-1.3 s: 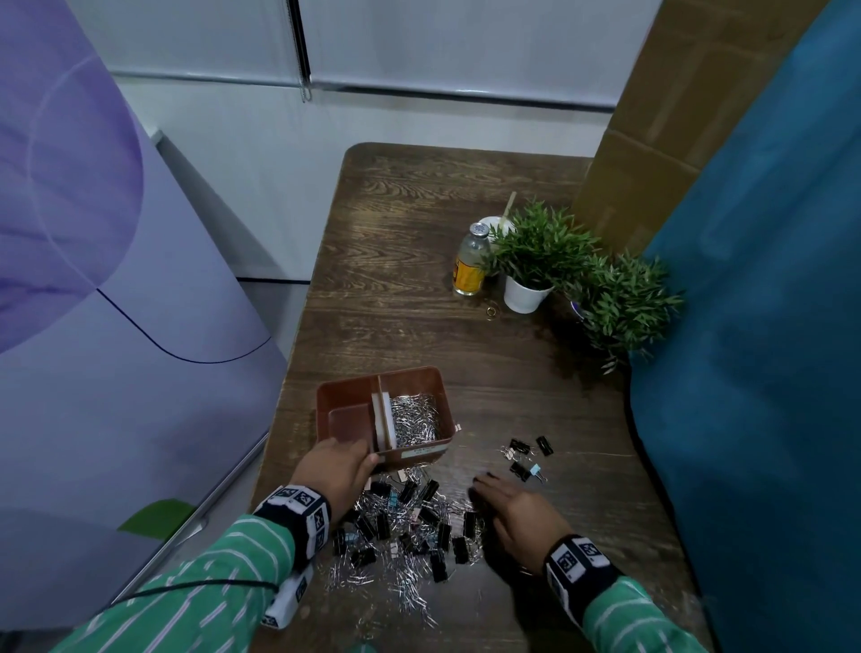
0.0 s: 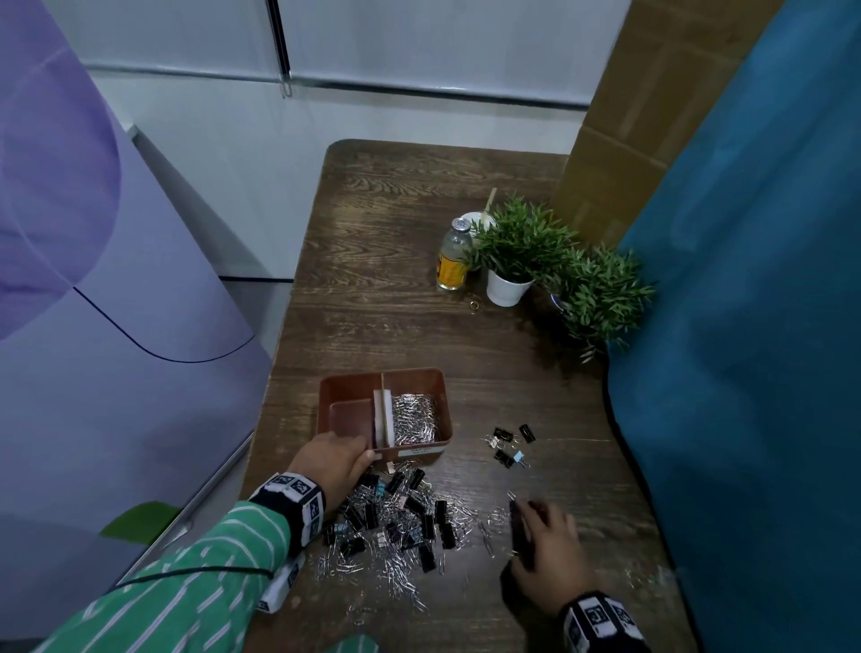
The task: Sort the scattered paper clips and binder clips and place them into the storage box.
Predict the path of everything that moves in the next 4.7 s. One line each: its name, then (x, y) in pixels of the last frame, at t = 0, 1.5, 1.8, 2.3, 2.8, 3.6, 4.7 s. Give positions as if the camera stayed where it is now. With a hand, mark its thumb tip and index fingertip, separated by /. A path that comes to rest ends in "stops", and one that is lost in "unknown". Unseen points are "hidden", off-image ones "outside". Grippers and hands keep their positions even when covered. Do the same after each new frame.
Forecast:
left hand: (373, 449)/(360, 461) (363, 450)/(350, 460) (363, 451)/(350, 461) (364, 450)/(350, 462) (365, 451)/(353, 459) (360, 462)/(355, 444) (365, 567)/(353, 539)
right hand: (513, 561)/(518, 496) (464, 550)/(442, 474) (459, 528)/(450, 507) (473, 524)/(469, 524) (446, 440)/(444, 434) (484, 561)/(470, 509) (473, 555)/(464, 543)

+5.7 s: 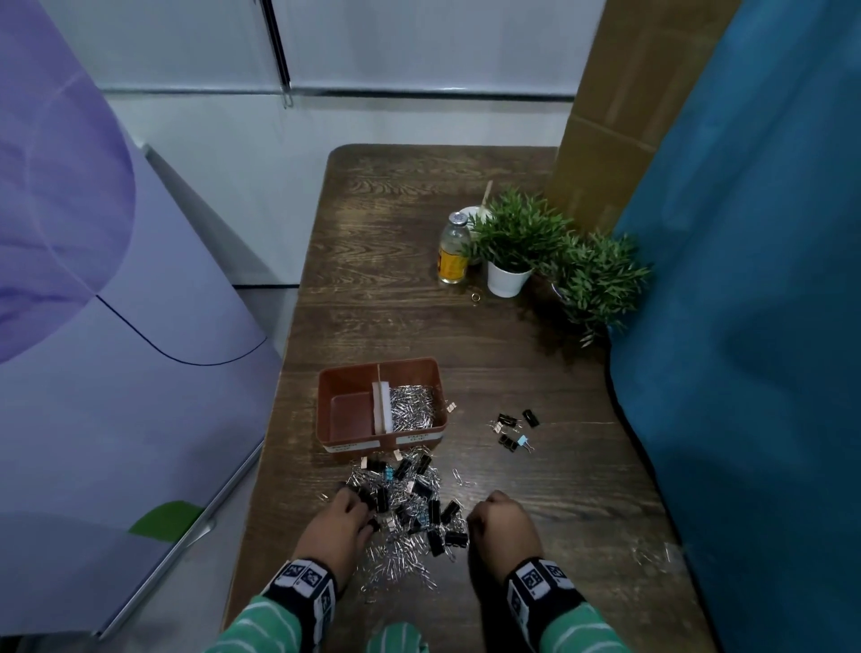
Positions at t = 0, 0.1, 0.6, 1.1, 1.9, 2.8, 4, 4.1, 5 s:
left hand: (372, 527)/(366, 521) (373, 522)/(368, 518) (322, 486)/(312, 492) (376, 538)/(369, 503) (386, 600)/(378, 528) (385, 601)/(399, 536) (412, 455)/(415, 455) (416, 417)/(418, 416) (426, 486)/(429, 475)
right hand: (479, 526)/(473, 529) (478, 516)/(474, 518) (481, 488)/(475, 491) (427, 401)/(418, 395) (407, 567)/(407, 554) (411, 578)/(401, 559) (398, 614)/(422, 543) (406, 618)/(423, 565) (462, 579)/(456, 574)

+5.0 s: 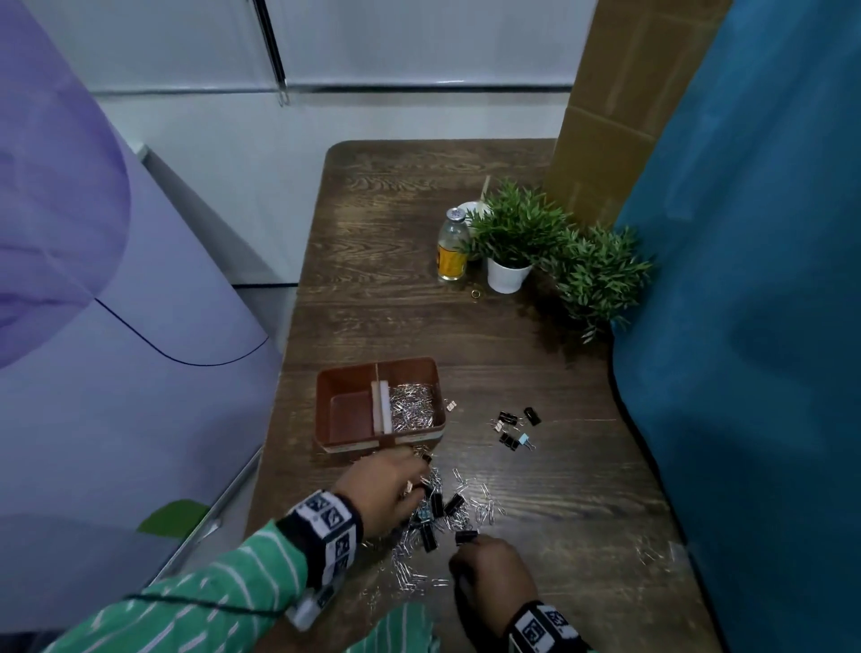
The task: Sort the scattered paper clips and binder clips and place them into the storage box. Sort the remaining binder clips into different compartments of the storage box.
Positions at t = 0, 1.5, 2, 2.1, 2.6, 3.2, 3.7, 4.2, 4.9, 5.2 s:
black binder clip: (455, 505) (453, 515) (477, 504) (474, 500) (521, 476) (504, 457) (524, 456) stops
black binder clip: (437, 505) hidden hidden hidden hidden (501, 467) (487, 458) stops
small bunch of silver paper clips: hidden hidden hidden hidden hidden hidden hidden hidden (487, 494) (511, 501)
left hand: (423, 488)/(426, 477) (438, 526)/(445, 520) (466, 509)/(471, 504) (465, 503)/(468, 500) (513, 478)/(512, 474) (496, 462)/(496, 466) (477, 461)/(489, 452) (469, 511)/(467, 483) (456, 494)/(464, 488) (456, 501)/(466, 489)
right hand: (461, 580)/(456, 575) (446, 548)/(447, 501) (468, 531)/(477, 526) (476, 528)/(478, 530) (513, 497)/(516, 498) (525, 515)/(524, 514) (509, 527)/(510, 523) (468, 513)/(488, 503) (495, 506)/(486, 505) (513, 501)/(511, 493)

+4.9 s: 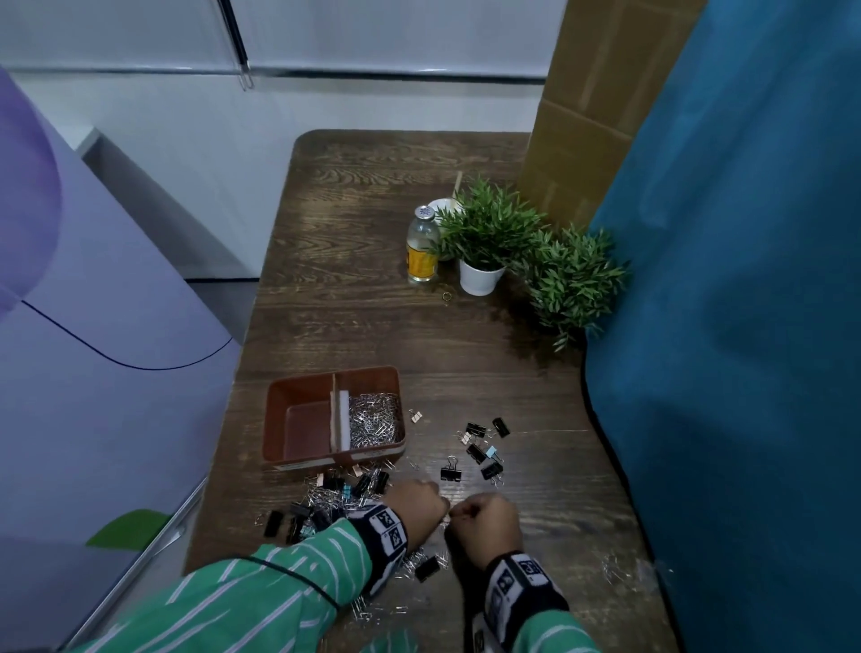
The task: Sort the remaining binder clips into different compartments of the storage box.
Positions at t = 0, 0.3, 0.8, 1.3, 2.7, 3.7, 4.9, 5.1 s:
black binder clip: (426, 568) (426, 568) (426, 568) hidden (405, 546) (494, 493) stops
small bunch of silver paper clips: (451, 513) (475, 522) (480, 487) (403, 418) hidden hidden hidden hidden
left hand: (418, 513)/(428, 506) (418, 521)/(429, 508) (415, 475)/(419, 481) (341, 426)/(351, 430) (378, 556)/(394, 524) (327, 614)/(330, 573) (317, 605)/(325, 566) (326, 604)/(346, 586)
right hand: (459, 526)/(449, 526) (477, 521)/(476, 512) (481, 482)/(482, 472) (407, 412)/(405, 404) (398, 553)/(398, 534) (433, 554)/(433, 513) (380, 605)/(378, 604) (377, 590)/(369, 590)

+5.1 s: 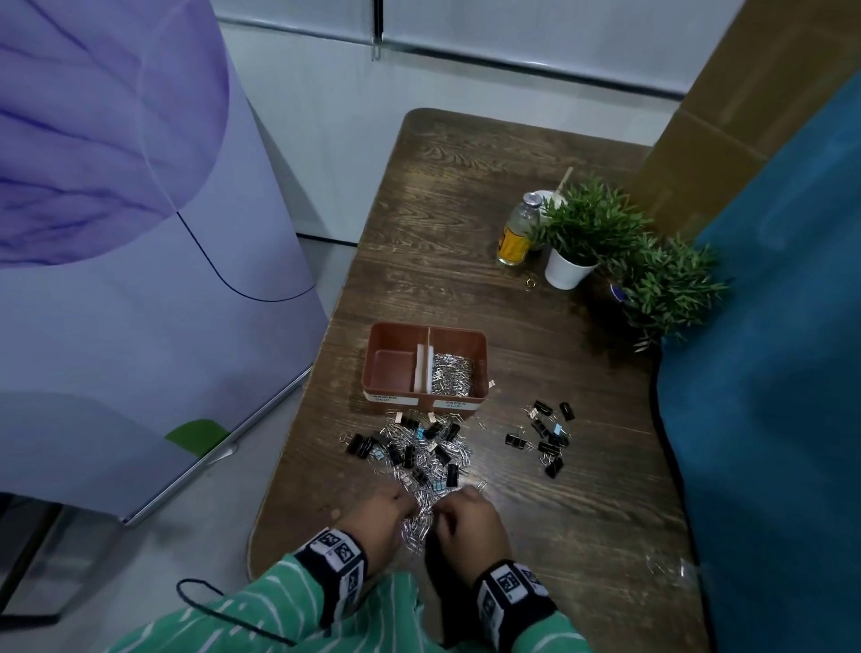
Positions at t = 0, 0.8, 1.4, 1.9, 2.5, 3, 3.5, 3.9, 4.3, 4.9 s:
left hand: (396, 519)/(413, 510) (386, 500)/(398, 489) (342, 562)/(361, 501) (343, 573)/(361, 513) (392, 407)/(389, 403) (432, 387)/(423, 316) (432, 386)/(426, 316) (433, 385)/(436, 322) (428, 424)/(432, 368) (409, 549)/(420, 489)
right hand: (444, 519)/(435, 517) (423, 552)/(423, 501) (428, 543)/(421, 519) (439, 513)/(443, 524) (472, 389)/(472, 379) (451, 370)/(444, 364) (481, 370)/(479, 368) (481, 505)/(483, 489) (445, 546)/(447, 523) (423, 556)/(445, 488)

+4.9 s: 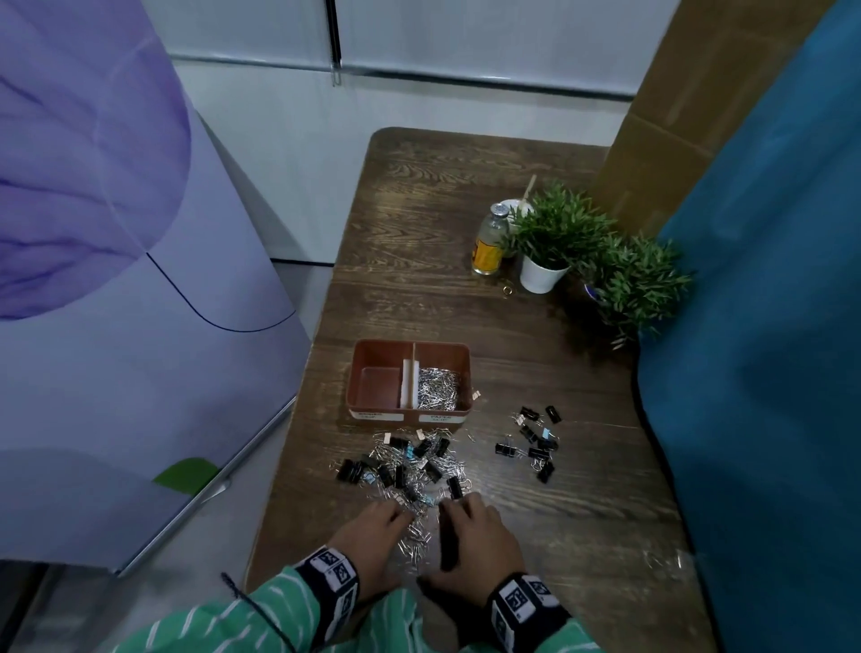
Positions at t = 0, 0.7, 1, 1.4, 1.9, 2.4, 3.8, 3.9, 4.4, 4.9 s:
black binder clip: (455, 487) (455, 487) (455, 487) (455, 487) hidden hidden (519, 451) (522, 441) (522, 441) hidden
black binder clip: (432, 471) (432, 471) (432, 471) (432, 471) (432, 471) (432, 471) (432, 471) (432, 471) (432, 475) (488, 461)
small bunch of silver paper clips: hidden hidden hidden (434, 514) (440, 503) (461, 382) hidden hidden hidden hidden
left hand: (407, 573)/(414, 509) (381, 541)/(382, 509) (346, 580)/(338, 485) (345, 607)/(332, 491) (350, 579)/(329, 465) (360, 558)/(328, 456) stops
right hand: (422, 578)/(439, 505) (420, 542)/(432, 524) (400, 567)/(399, 511) (433, 544)/(430, 531) (441, 504)/(436, 505) (462, 384)/(460, 378) (493, 482)/(494, 483) (489, 477)/(490, 478) (432, 477)/(427, 462) (485, 473)/(486, 457)

